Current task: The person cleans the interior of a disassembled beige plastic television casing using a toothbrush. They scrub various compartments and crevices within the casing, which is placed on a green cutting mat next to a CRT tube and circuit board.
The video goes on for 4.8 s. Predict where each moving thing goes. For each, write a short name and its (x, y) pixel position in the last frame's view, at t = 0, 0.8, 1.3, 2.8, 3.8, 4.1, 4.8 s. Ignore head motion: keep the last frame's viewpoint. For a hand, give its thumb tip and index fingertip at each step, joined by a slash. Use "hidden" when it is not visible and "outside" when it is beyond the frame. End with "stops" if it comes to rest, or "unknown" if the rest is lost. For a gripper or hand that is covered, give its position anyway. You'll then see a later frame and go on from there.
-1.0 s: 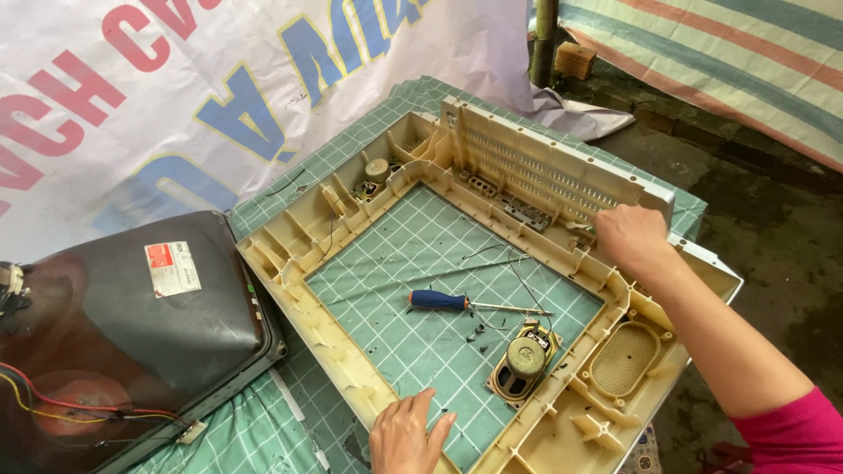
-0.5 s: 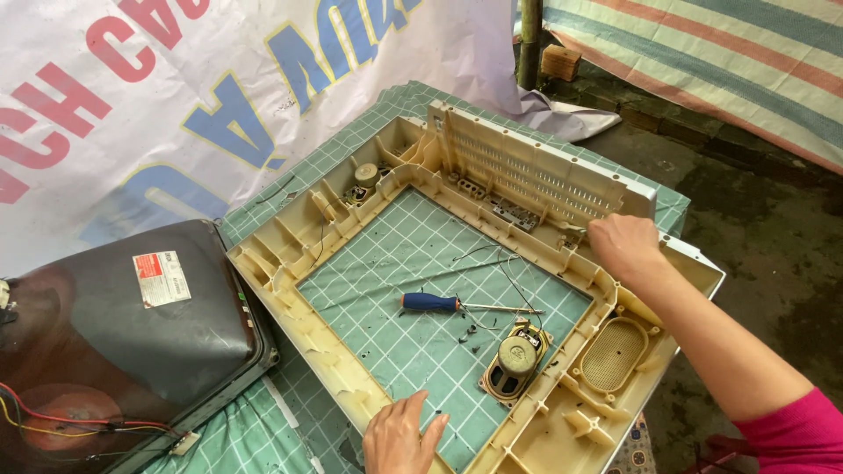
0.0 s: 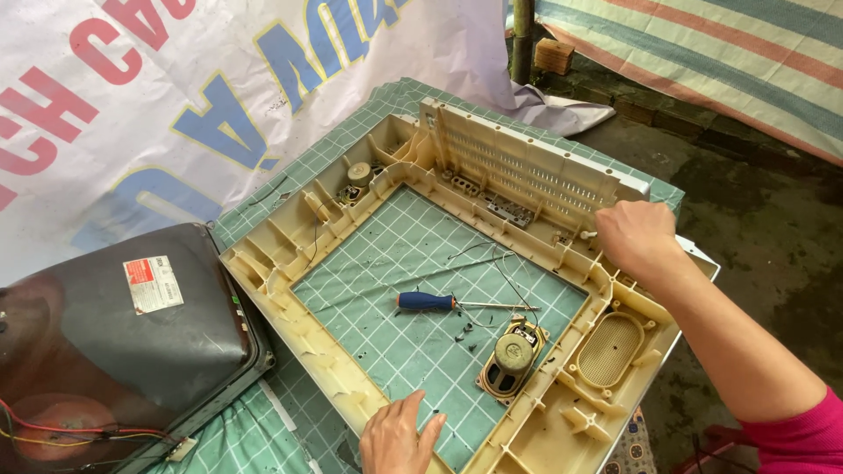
green and white toothbrush: (591, 234) (596, 238) (590, 220) (553, 322) (540, 365) (583, 423) (595, 413)
left hand: (442, 416)/(421, 392) (441, 416)/(420, 391) (441, 416)/(420, 392) (454, 414)/(429, 408) (450, 417)/(427, 396) stops
right hand: (624, 232)/(622, 244) (635, 241)/(632, 255) (620, 240)/(606, 223) (584, 338)/(574, 316) (581, 383)/(565, 363) (631, 437)/(606, 415) (642, 417)/(632, 412)

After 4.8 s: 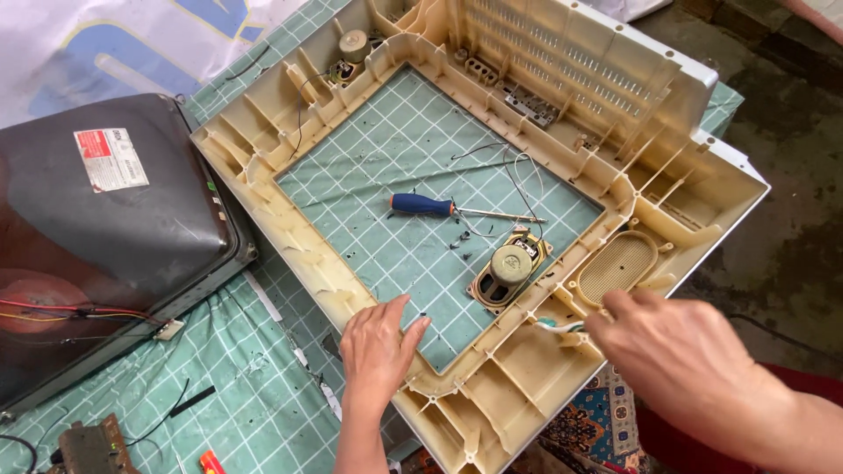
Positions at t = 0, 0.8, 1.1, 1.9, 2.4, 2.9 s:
green and white toothbrush: (574, 327) (618, 278) (613, 269) (645, 270) (602, 266) (620, 201)
right hand: (624, 334)/(615, 329) (671, 299)/(659, 319) (659, 304)/(651, 296) (677, 287)/(668, 260) (613, 266)/(592, 216) (629, 190)/(630, 182)

